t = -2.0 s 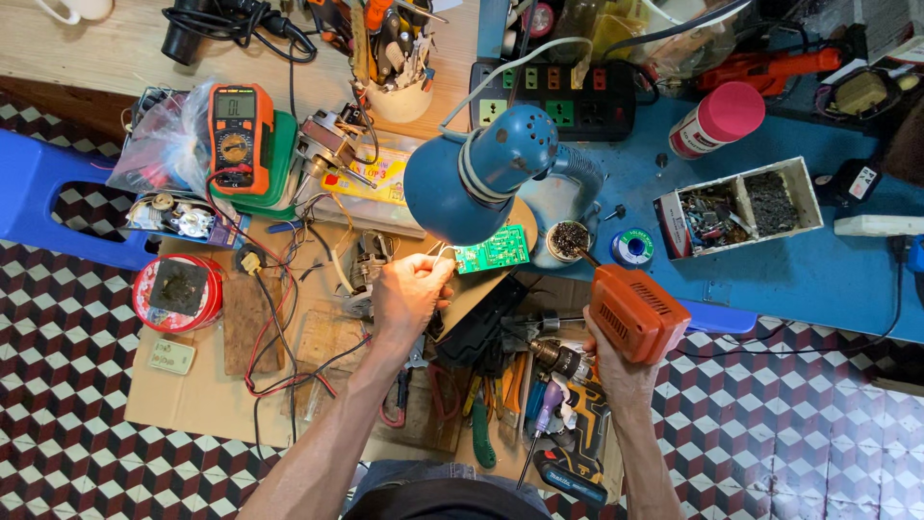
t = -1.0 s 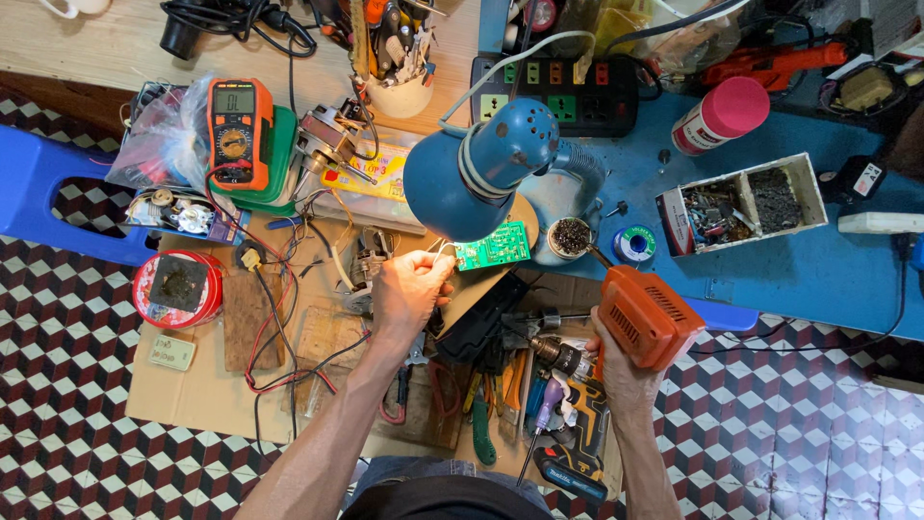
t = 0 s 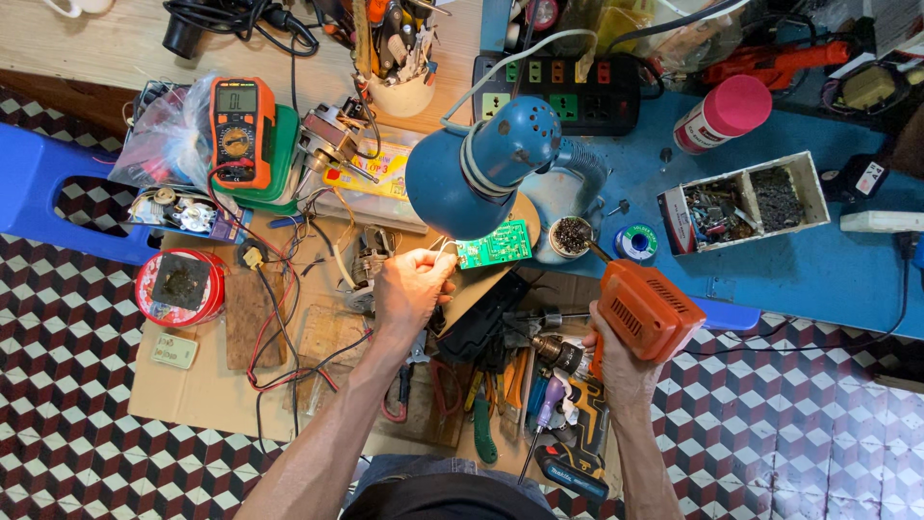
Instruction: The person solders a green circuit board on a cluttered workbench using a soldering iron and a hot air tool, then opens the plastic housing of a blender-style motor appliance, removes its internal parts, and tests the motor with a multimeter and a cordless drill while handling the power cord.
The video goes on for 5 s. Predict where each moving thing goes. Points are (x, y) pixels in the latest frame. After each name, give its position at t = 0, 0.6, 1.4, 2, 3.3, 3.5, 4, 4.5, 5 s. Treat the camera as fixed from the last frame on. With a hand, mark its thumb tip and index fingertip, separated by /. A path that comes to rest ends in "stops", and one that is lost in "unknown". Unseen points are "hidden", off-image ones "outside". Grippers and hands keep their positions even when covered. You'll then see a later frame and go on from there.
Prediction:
orange soldering gun: (648, 311) (649, 306) (578, 336) (568, 329) (583, 333) (588, 335) (598, 336) (611, 338) (617, 339)
left hand: (451, 256)/(452, 263) (459, 255)/(460, 262) (460, 254)/(460, 262) (467, 251)/(466, 258) (484, 257)/(481, 259) (489, 259)/(487, 262) (495, 258)/(495, 263) (506, 257)/(504, 262) (510, 259)/(509, 261)
right hand: (595, 313)/(599, 310) (597, 310)/(609, 300) (526, 346)/(537, 334) (517, 344)/(529, 327) (532, 346)/(539, 335) (537, 349)/(544, 337) (545, 351)/(552, 340) (555, 354)/(564, 340) (562, 353)/(569, 342)

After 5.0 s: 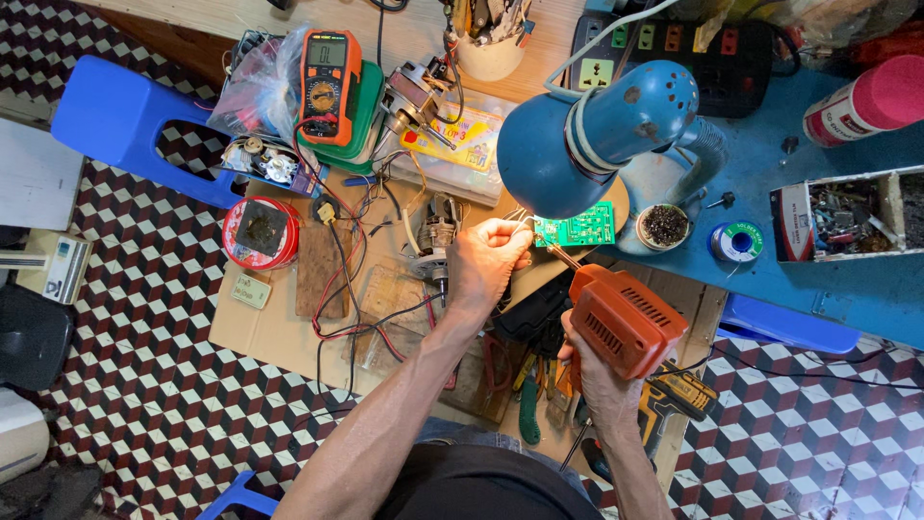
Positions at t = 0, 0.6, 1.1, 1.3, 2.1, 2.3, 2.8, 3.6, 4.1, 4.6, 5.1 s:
orange soldering gun: (625, 322) (627, 323) (641, 325) (640, 325) (654, 335) (659, 332) (656, 334) (676, 339) (681, 342) (686, 353) (693, 359)
left hand: (529, 231)/(528, 233) (530, 233)/(530, 233) (537, 236)/(536, 238) (538, 235)/(537, 236) (552, 239)/(549, 243) (554, 238)/(551, 239) (554, 240)/(551, 240) (555, 241)/(552, 240) (554, 242)/(551, 239) (558, 248)/(555, 246) (559, 252)/(556, 250)
right hand: (568, 328)/(577, 319) (570, 332)/(580, 320) (581, 335)/(588, 324) (581, 334)/(585, 328) (590, 337)/(597, 330) (594, 339)/(601, 331) (594, 342)/(603, 332) (607, 339)/(608, 331) (611, 344)/(615, 336) (616, 354)/(620, 343) (617, 357)/(619, 346)

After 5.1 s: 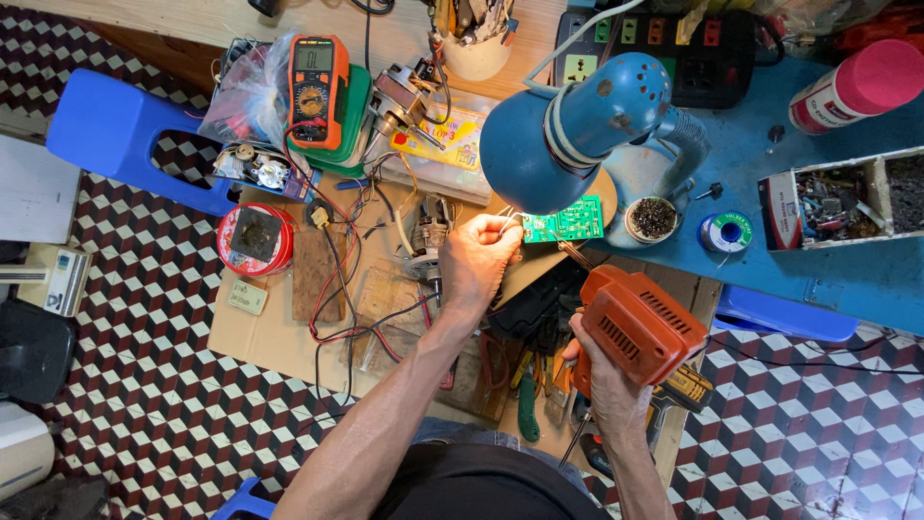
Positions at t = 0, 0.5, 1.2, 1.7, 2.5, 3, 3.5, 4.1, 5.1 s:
orange soldering gun: (641, 325) (643, 327) (655, 334) (671, 355) outside outside stops
left hand: (520, 229)/(518, 228) (518, 230)/(517, 227) (522, 226)/(518, 221) (496, 204)/(515, 222) (490, 213)/(497, 212) (418, 233)/(429, 220) (388, 244)/(391, 209) (342, 251)/(357, 240) (414, 213)/(419, 226)
right hand: (578, 330)/(580, 321) (580, 333)/(587, 322) (593, 337)/(599, 323) (609, 366)/(628, 345) (900, 321)/outside (846, 346)/(862, 339) (504, 316)/(509, 301) (460, 305)/(466, 292) (509, 235)/(498, 228)

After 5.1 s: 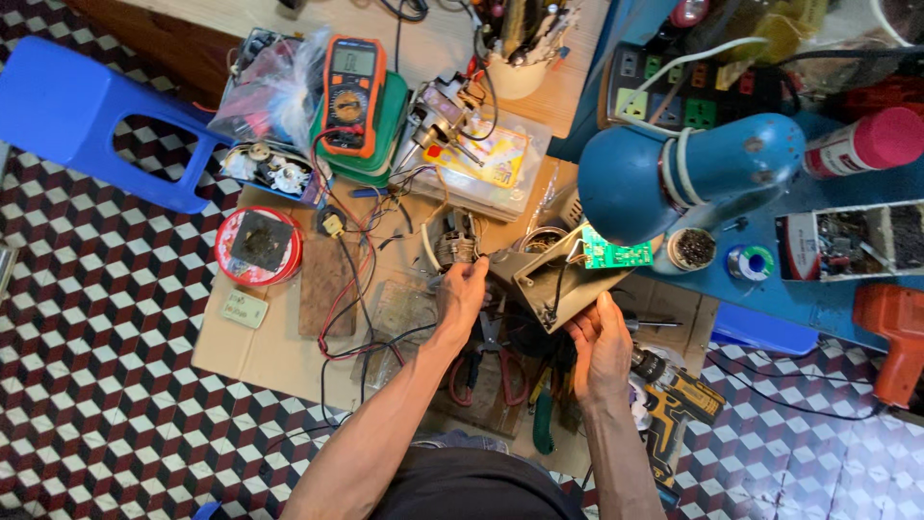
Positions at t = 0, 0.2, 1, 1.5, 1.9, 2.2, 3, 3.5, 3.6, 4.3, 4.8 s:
green circuit board: (616, 250) (616, 250) (611, 257) (615, 275) (623, 325) (575, 334) (481, 306) (480, 309) (481, 310) (447, 311) (447, 313)
beige plastic appliance housing: (573, 272) (568, 273) (604, 283) (610, 276) (622, 277) (650, 287) (643, 289) (640, 284) (642, 284) (615, 292) (600, 290)
left hand: (483, 261)/(481, 271) (486, 277)/(486, 288) (597, 304)/(586, 288) (621, 350)/(616, 331) (585, 352)/(580, 329) (592, 361)/(574, 287) (591, 321)/(571, 280) (596, 325)/(574, 282) (598, 324)/(579, 282) (555, 324)/(524, 282) (544, 321)/(523, 281)
right hand: (609, 297)/(588, 286) (645, 294)/(639, 281) (666, 275)/(665, 262) (676, 280)/(671, 261) (694, 374)/(703, 357) (633, 406)/(657, 401) (679, 287)/(700, 278) (678, 272)/(691, 269) (680, 273)/(694, 271) (662, 272)/(684, 273) (653, 272)/(673, 272)

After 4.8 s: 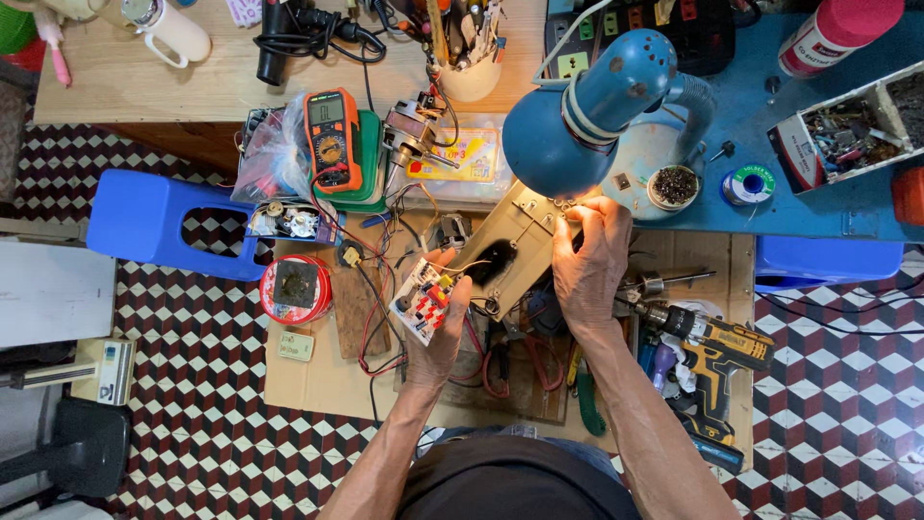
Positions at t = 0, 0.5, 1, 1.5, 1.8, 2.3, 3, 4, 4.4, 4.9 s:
green circuit board: (423, 300) (470, 285) (468, 275) (465, 266) (466, 263) (471, 264) (474, 265) (488, 273) (494, 278) (502, 277)
beige plastic appliance housing: (515, 248) (564, 236) (574, 219) (574, 214) (578, 213) (585, 214) (589, 213) (603, 208) stops
left hand: (463, 284)/(445, 254) (509, 271)/(495, 240) (511, 249)/(491, 222) (508, 240)/(490, 210) (509, 238)/(487, 207) (514, 238)/(491, 205) (517, 241)/(493, 209) (530, 256)/(502, 212) (535, 259)/(508, 216) (541, 258)/(510, 213)
right hand: (563, 222)/(575, 218) (581, 231)/(606, 204) (563, 231)/(577, 212) (555, 212)/(566, 207) (556, 209)/(565, 204) (561, 210)/(570, 201) (566, 212)/(574, 201) (609, 323)/(628, 297) (603, 327)/(619, 301) (598, 330)/(612, 304)

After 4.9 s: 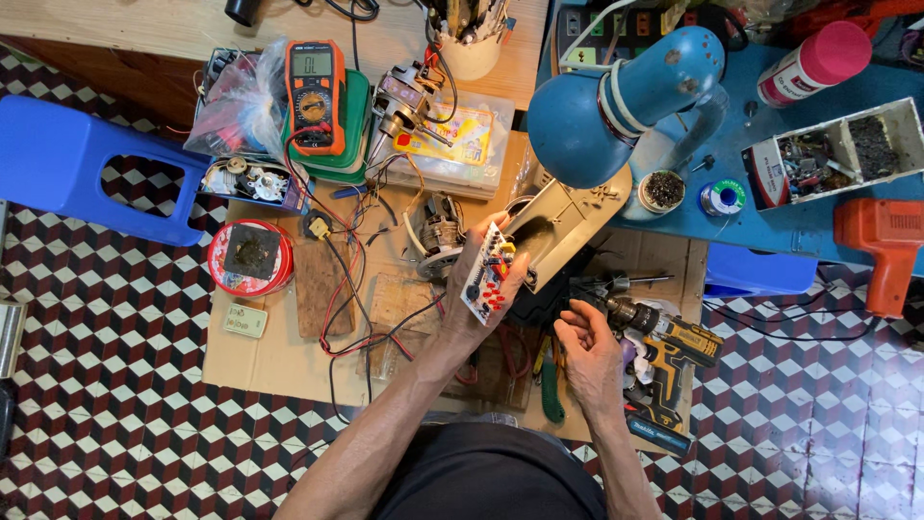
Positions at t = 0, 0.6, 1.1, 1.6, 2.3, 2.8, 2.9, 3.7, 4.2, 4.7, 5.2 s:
green circuit board: (488, 272) (511, 268) (563, 276) (584, 282) (597, 261) (582, 260) (578, 267) (500, 305) (493, 292) (503, 294) (500, 287)
left hand: (524, 258)/(501, 216) (543, 253)/(519, 211) (575, 265)/(551, 212) (558, 292)/(572, 218) (593, 210)/(559, 179) (577, 236)/(562, 215) (569, 235)/(555, 224) (491, 264)/(490, 241) (481, 292)/(486, 254) (508, 292)/(502, 254) (511, 280)/(506, 248)
right hand: (559, 324)/(571, 302) (564, 323)/(571, 303) (595, 315)/(592, 299) (597, 300)/(589, 285) (619, 275)/(599, 258) (600, 272)/(586, 258) (594, 280)/(580, 268) (497, 365)/(507, 324) (610, 270)/(605, 261) (561, 284)/(555, 279) (557, 281)/(547, 276)

